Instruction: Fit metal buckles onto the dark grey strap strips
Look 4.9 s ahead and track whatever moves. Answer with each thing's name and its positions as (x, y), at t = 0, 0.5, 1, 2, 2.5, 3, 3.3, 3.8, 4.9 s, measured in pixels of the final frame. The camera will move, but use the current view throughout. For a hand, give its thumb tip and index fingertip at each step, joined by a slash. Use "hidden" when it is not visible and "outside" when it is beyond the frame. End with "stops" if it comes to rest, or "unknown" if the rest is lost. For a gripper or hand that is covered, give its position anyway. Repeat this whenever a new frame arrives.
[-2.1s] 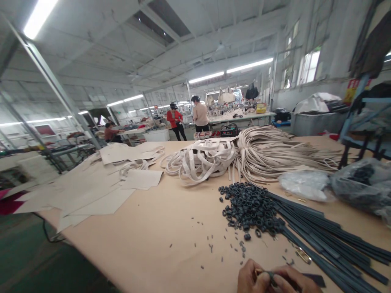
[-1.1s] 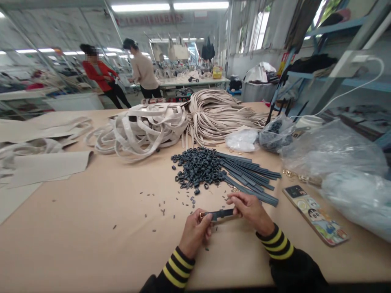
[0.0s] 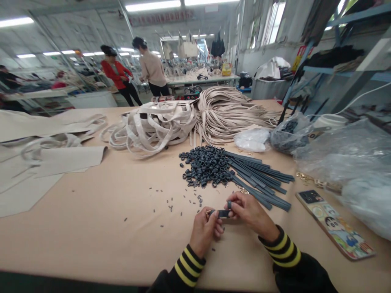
dark grey strap with gold buckle: (224, 213) (231, 216) (230, 214) (228, 220) (224, 220) (219, 220) (176, 204) (132, 214) (133, 205)
small dark grey keeper loop: (229, 205) (222, 216) (222, 214) (224, 220) hidden hidden hidden hidden hidden
right hand: (229, 202)/(226, 203) (224, 214)/(221, 215) (226, 214)/(225, 213) (228, 223)/(233, 235) unknown

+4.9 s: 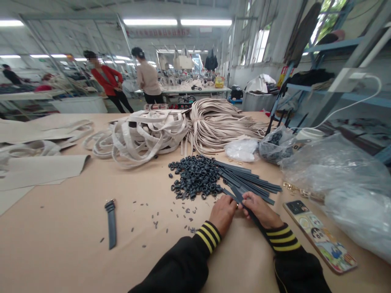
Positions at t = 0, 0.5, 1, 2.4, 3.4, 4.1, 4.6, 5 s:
dark grey strap strip: (249, 211) (243, 215) (232, 228) (221, 236) (216, 233) (212, 236) (205, 238) (207, 231)
left hand: (235, 207)/(238, 206) (215, 228)/(217, 229) (208, 219)/(201, 223) (200, 221)/(194, 223) (191, 221)/(185, 223) (189, 220)/(185, 223) (189, 221)/(183, 225) (202, 229)/(199, 232)
right hand: (240, 200)/(242, 198) (234, 205)/(231, 207) (225, 222)/(221, 225) (218, 234)/(217, 241) (234, 242)/(229, 231) (222, 237)/(230, 256) (225, 244)/(218, 242) (213, 230)/(217, 244)

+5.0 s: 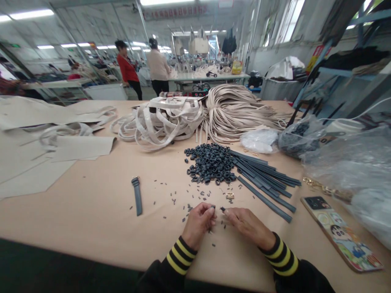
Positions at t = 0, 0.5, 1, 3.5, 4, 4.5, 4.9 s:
dark grey strap strip: (221, 211) (220, 211) (221, 213) hidden (232, 212) (232, 218) (231, 215)
gold metal buckle: (230, 196) (230, 196) (230, 196) (226, 212) (224, 207) (221, 207) (220, 207)
left hand: (217, 209)/(213, 211) (217, 210)/(215, 210) (219, 212)/(217, 213) (228, 211)/(225, 216) (225, 206)/(225, 214) (224, 205)/(223, 207) (222, 206)/(221, 206)

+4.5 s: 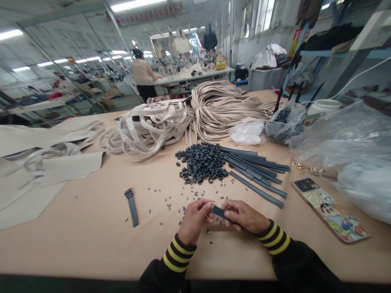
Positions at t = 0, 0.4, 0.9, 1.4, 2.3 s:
dark grey strap strip: (224, 215) (224, 211) (217, 212) stops
gold metal buckle: (213, 205) (211, 206) (221, 214) stops
left hand: (214, 203)/(215, 205) (213, 204)/(213, 204) (223, 209)/(218, 212) (217, 209)/(218, 212) (218, 211)/(215, 213)

